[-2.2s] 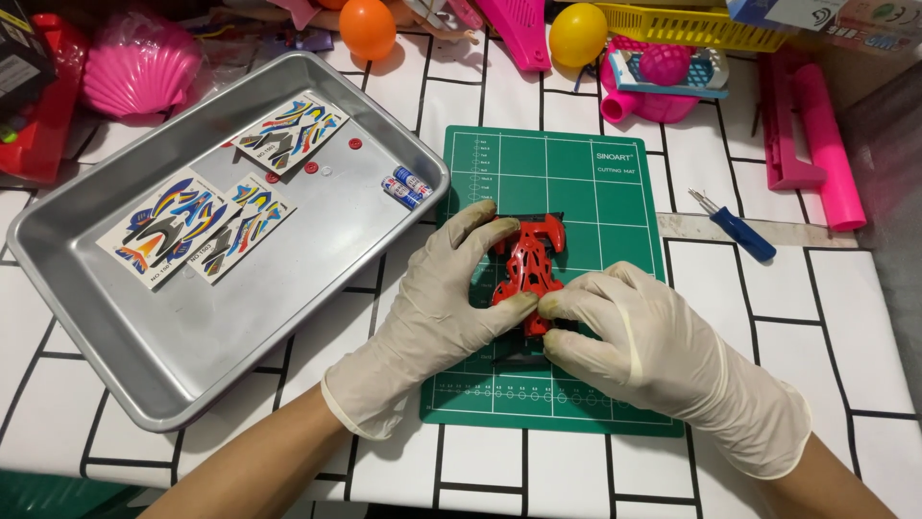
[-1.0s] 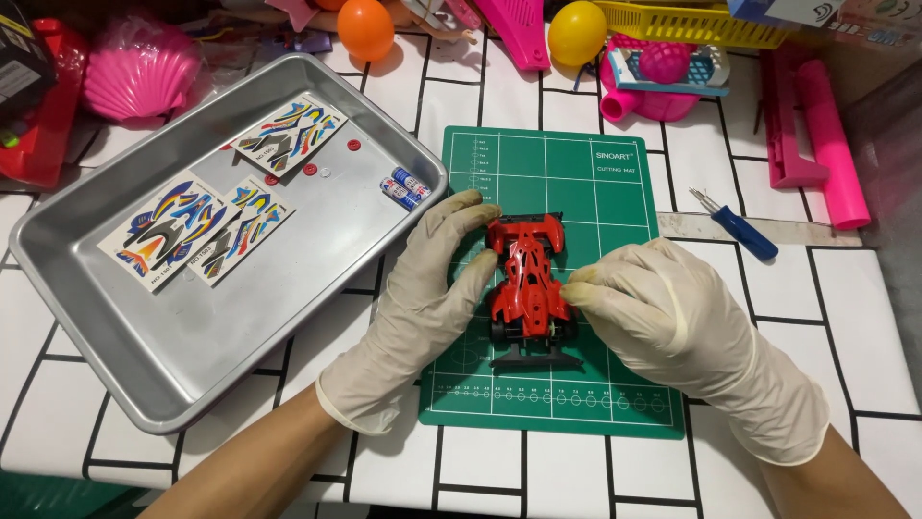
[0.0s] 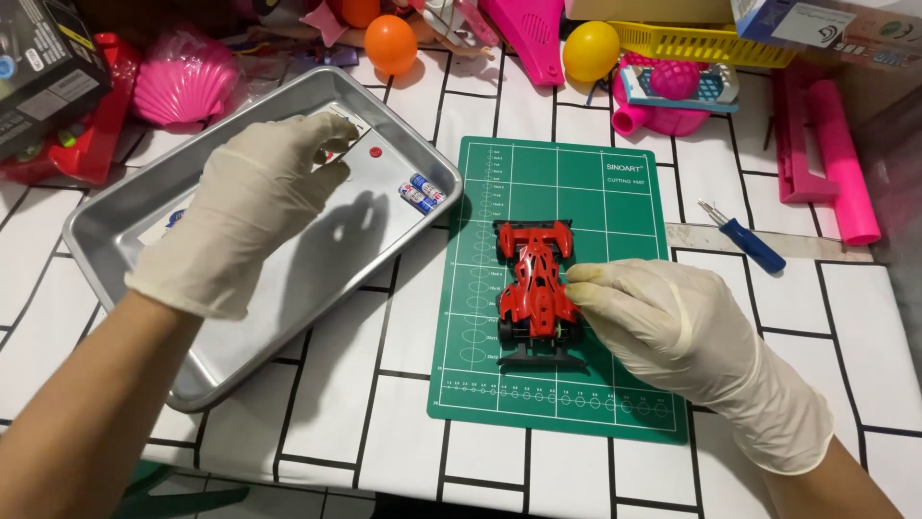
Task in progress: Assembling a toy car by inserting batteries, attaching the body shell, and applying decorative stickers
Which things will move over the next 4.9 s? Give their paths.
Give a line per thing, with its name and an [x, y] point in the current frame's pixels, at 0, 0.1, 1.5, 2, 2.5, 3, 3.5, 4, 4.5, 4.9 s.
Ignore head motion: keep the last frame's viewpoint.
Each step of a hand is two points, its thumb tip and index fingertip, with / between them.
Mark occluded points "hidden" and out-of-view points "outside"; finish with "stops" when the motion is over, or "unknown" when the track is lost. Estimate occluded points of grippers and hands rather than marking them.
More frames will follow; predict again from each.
small red roller: [334, 171] [334, 171] [499, 285] [500, 344] [502, 366] stops
left hand: [343, 171]/[352, 138] [336, 185]/[343, 134] [497, 296]/[509, 254] [497, 350]/[525, 311] [493, 377]/[533, 337] [493, 375]/[527, 337] [488, 369]/[530, 341] [472, 301]/[488, 277] [363, 152]/[383, 129] [374, 147]/[390, 136]

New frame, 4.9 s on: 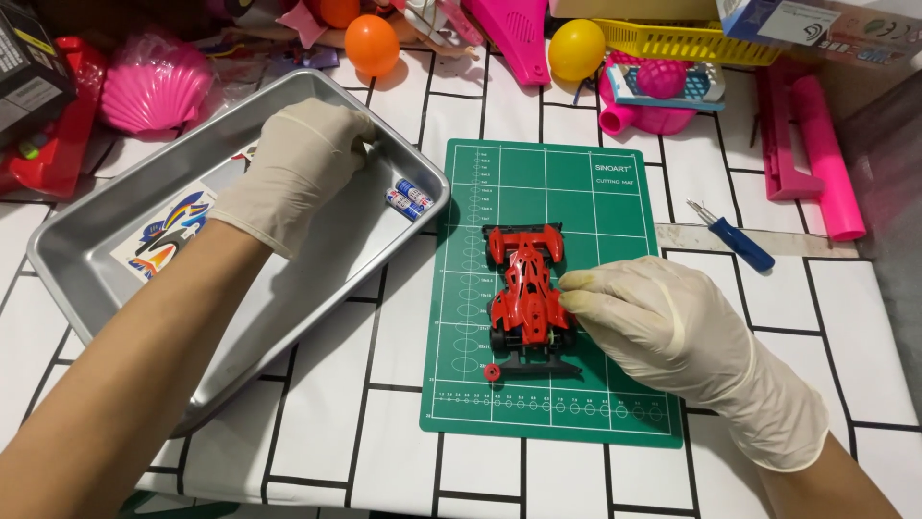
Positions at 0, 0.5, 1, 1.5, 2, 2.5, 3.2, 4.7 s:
left hand: [357, 152]/[373, 141] [359, 153]/[368, 138] [387, 147]/[400, 123] [475, 206]/[503, 194] [463, 209]/[510, 208] [467, 216]/[508, 210] [471, 215]/[511, 201] [479, 231]/[500, 218]
right hand: [576, 302]/[566, 299] [575, 303]/[569, 299] [575, 304]/[567, 301] [573, 308]/[566, 300] [574, 310]/[567, 301] [574, 310]/[567, 301] [575, 311]/[568, 302] [552, 323]/[547, 316]

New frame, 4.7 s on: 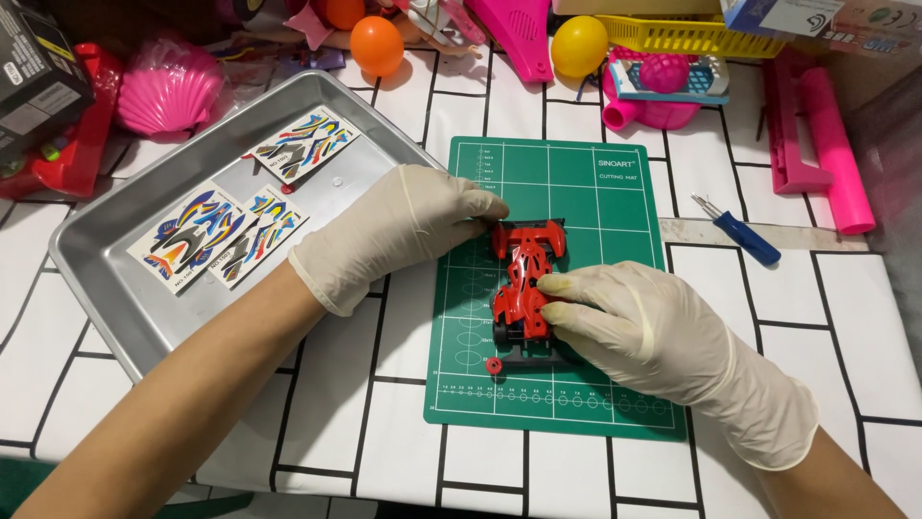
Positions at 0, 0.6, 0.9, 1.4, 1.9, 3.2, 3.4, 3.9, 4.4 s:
left hand: [482, 226]/[502, 214] [485, 212]/[518, 186] [486, 208]/[515, 187] [483, 208]/[513, 189] [484, 209]/[510, 201] [325, 125]/[350, 108] [297, 200]/[276, 159] [267, 176]/[299, 132] [262, 164]/[301, 130]

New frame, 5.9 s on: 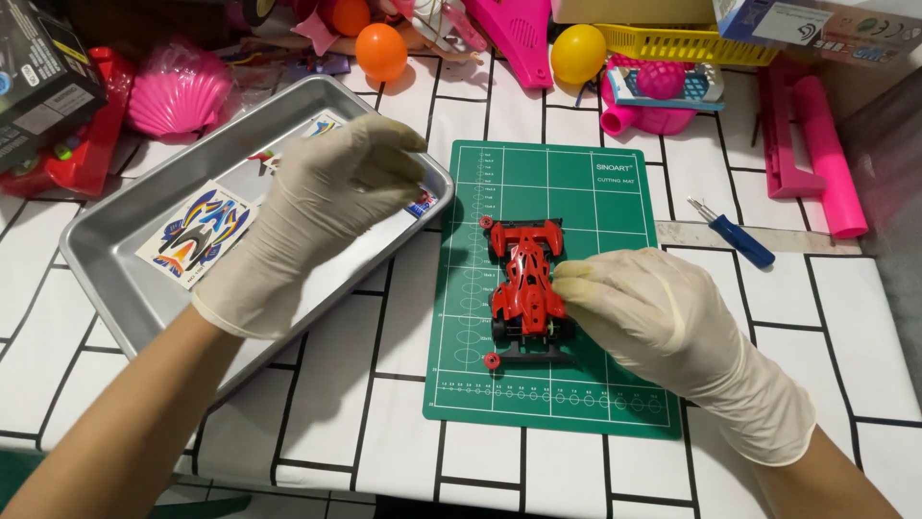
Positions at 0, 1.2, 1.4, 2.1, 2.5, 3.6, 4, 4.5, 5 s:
small red roller: hidden [576, 246] [582, 221] [561, 219] stops
small red roller: [298, 186] [298, 186] [298, 186] [298, 186] [298, 186] [298, 186] [298, 186] [298, 186] [359, 210]
left hand: [419, 193]/[417, 150] [526, 240]/[526, 199] [524, 252]/[518, 202] [531, 272]/[515, 213] [531, 273]/[515, 213] [410, 193]/[424, 182] [272, 196]/[288, 142] [271, 184]/[279, 125] [291, 185]/[284, 128]
right hand: [562, 289]/[562, 283] [573, 239]/[580, 223] [576, 221]/[584, 206] [562, 218]/[559, 214] [560, 216]/[553, 218] [599, 227]/[603, 223] [601, 227]/[600, 230] stops

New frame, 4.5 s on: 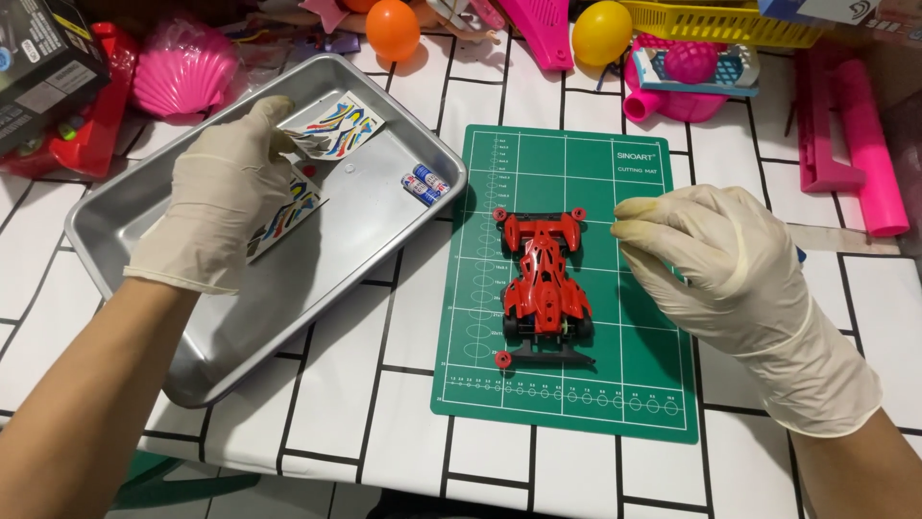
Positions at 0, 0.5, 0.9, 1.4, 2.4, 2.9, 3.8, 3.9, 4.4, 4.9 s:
small red roller: [308, 170] [359, 192] [410, 214] [492, 249] [551, 278] [599, 353] [592, 357] stops
left hand: [278, 168]/[286, 106] [299, 169]/[292, 110] [294, 170]/[291, 128] [491, 253]/[500, 212] [539, 273]/[556, 234] [551, 304]/[559, 272] stops
right hand: [622, 224]/[621, 229] [622, 227]/[621, 231] [618, 229]/[621, 234] [577, 276]/[579, 262] [561, 286]/[568, 276] [601, 352]/[615, 357] [598, 353]/[613, 363] [599, 354]/[611, 361] [593, 356]/[610, 362] [588, 370]/[607, 359]

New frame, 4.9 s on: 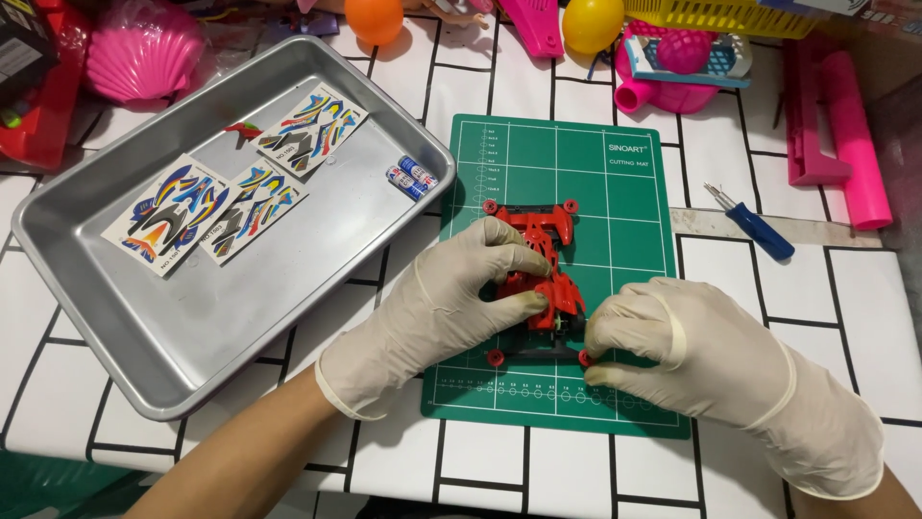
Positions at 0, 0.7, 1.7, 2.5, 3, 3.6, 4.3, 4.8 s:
red plastic spoiler piece: [244, 130] [244, 130] [244, 130] [241, 95] [418, 150] [572, 269] [581, 295] [575, 282]
left hand: [542, 303]/[547, 271] [541, 303]/[548, 271] [229, 123]/[223, 114] [194, 95]/[213, 84] [397, 160]/[414, 126] [542, 278]/[532, 243] [552, 303]/[551, 256] [567, 326]/[576, 309]
right hand: [581, 370]/[600, 359] [580, 362]/[605, 359] [585, 338]/[582, 327] [595, 326]/[592, 323] [600, 315]/[596, 306] [598, 298]/[610, 267] [595, 304]/[617, 264] [581, 293]/[600, 256]

